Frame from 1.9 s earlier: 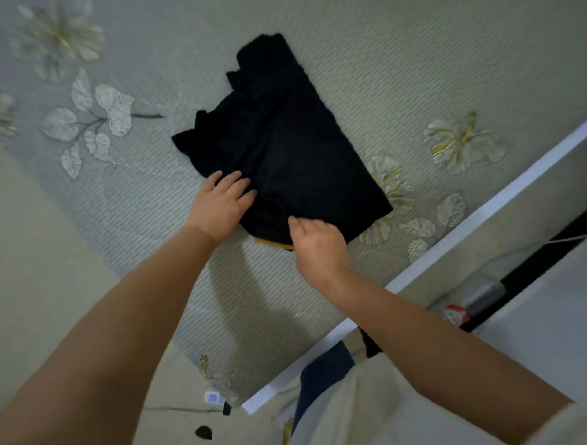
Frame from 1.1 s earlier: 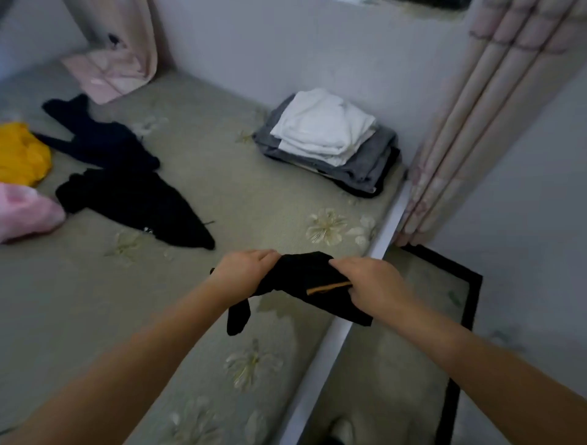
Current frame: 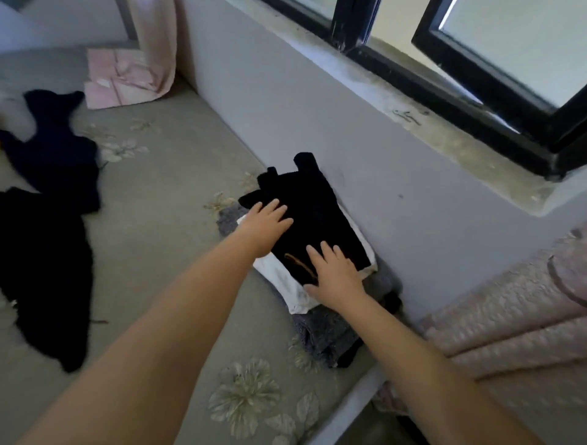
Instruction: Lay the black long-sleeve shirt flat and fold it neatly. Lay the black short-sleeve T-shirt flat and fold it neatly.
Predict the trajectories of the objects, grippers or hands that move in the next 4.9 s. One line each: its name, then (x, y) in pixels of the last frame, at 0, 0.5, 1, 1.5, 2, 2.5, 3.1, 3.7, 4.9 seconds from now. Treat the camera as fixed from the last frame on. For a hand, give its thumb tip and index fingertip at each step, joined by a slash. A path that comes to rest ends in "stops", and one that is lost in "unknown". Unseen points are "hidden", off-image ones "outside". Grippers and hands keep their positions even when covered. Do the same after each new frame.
black long-sleeve shirt with orange trim: (307, 216) (313, 229) (313, 229) (313, 229) (313, 229) (313, 229) (313, 229) (313, 229) hidden
black T-shirt with white lettering: (46, 271) (46, 271) (46, 271) (41, 264) (50, 333) (89, 382) (75, 444) outside outside
left hand: (268, 234)/(291, 213) (113, 343)/(101, 309) outside outside outside outside/(88, 444) outside unknown
right hand: (306, 281)/(310, 246) (192, 301)/(200, 279) outside (58, 346)/(77, 329) (110, 437)/(97, 436) outside outside (9, 233)/outside unknown

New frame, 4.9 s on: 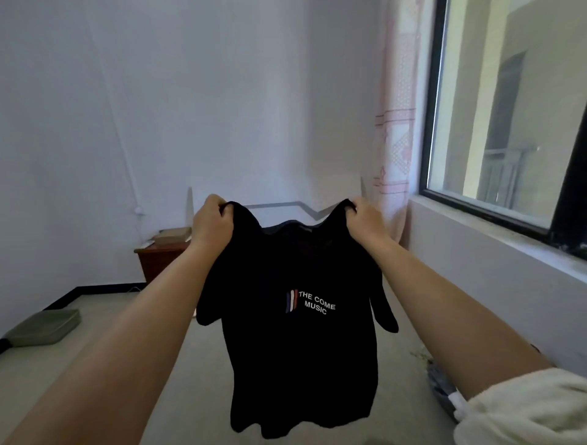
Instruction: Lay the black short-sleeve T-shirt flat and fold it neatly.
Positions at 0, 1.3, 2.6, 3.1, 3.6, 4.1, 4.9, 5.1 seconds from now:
black T-shirt with white lettering: (301, 321) outside outside (257, 438) outside outside outside outside
left hand: (226, 203)/(226, 205) (216, 396)/(209, 407) (229, 391)/(223, 397) (202, 424)/(202, 429) (184, 439)/(174, 444) (242, 429)/(233, 410) outside/(264, 441) outside/(264, 442)
right hand: (349, 206)/(348, 210) (313, 371)/(313, 374) (250, 415)/(254, 405) (250, 416)/(255, 402) (250, 416)/(255, 402) (264, 402)/(263, 392) (370, 396)/(366, 399) (369, 382)/(365, 385)

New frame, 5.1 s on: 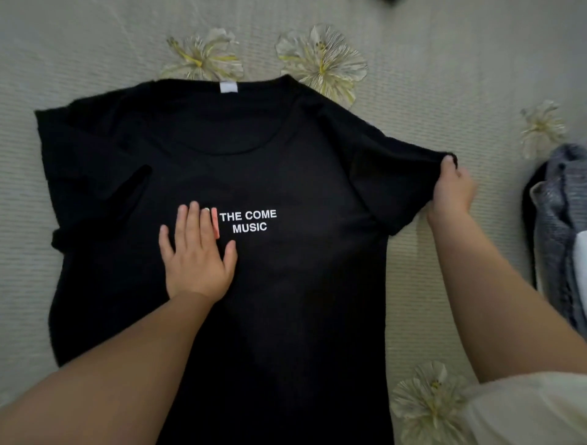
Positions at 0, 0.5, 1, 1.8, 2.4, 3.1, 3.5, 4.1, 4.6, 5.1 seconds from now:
black T-shirt with white lettering: (243, 275) (245, 267) (243, 272) (246, 277) (246, 321) (241, 344) (229, 374) (241, 344) (243, 328) (238, 341)
left hand: (227, 239)/(198, 206) (232, 239)/(198, 213) (231, 241)/(196, 216) (227, 241)/(197, 207) outside/(227, 421) outside outside outside outside outside
right hand: (445, 158)/(432, 159) (423, 162)/(419, 177) (412, 168)/(448, 180) (310, 231)/(326, 196) outside/(297, 436) outside outside/(379, 429) outside outside outside

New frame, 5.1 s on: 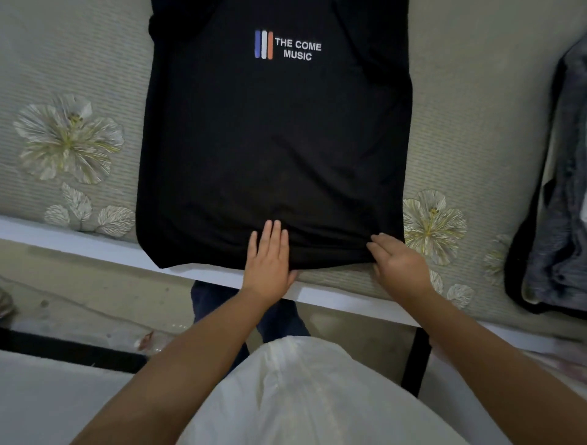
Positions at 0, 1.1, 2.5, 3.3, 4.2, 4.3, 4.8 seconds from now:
black T-shirt with white lettering: (280, 119) (275, 141) (275, 77) (271, 80) (318, 134) (320, 141) (261, 84)
left hand: (296, 263)/(280, 223) (188, 195)/(212, 156) (247, 32)/(236, 23) (251, 42)/(232, 4) (391, 129)/(414, 130) (393, 124)/(405, 126) (309, 15)/(316, 26)
right hand: (388, 283)/(377, 259) (376, 232)/(363, 192) (328, 13)/outside (337, 36)/(346, 10) (394, 198)/(392, 206) (399, 200)/(397, 205) (295, 140)/(303, 148)

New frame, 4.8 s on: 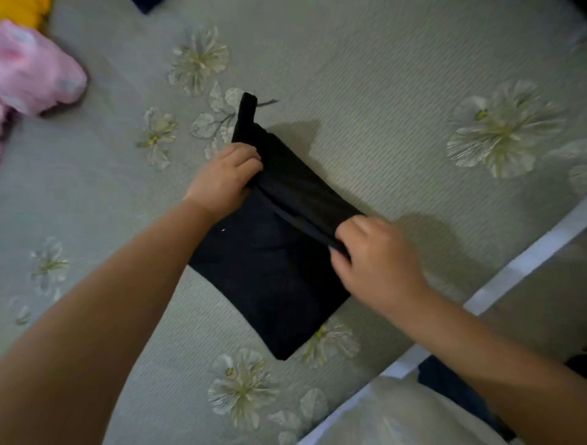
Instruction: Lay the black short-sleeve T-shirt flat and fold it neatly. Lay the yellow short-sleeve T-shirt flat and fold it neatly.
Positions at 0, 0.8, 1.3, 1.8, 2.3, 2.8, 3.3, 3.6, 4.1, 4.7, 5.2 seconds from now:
black T-shirt with white lettering: (275, 243) (253, 246) (238, 250) outside hidden outside outside outside stops
left hand: (246, 179)/(255, 173) (217, 282)/(232, 264) (195, 251)/(212, 226) outside unknown
right hand: (337, 250)/(349, 250) (266, 342)/(274, 319) (335, 296)/(330, 269) unknown

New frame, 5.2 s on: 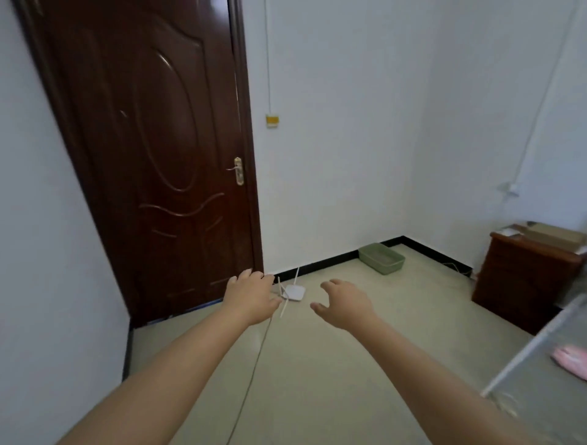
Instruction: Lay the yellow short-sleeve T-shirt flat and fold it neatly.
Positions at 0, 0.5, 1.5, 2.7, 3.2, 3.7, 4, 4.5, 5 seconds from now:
left hand: (281, 293)/(272, 275) (232, 235)/(227, 222) (440, 248)/(443, 243) outside outside outside outside outside outside
right hand: (310, 301)/(322, 287) (250, 238)/(259, 231) (466, 263)/(481, 263) outside outside outside outside outside outside

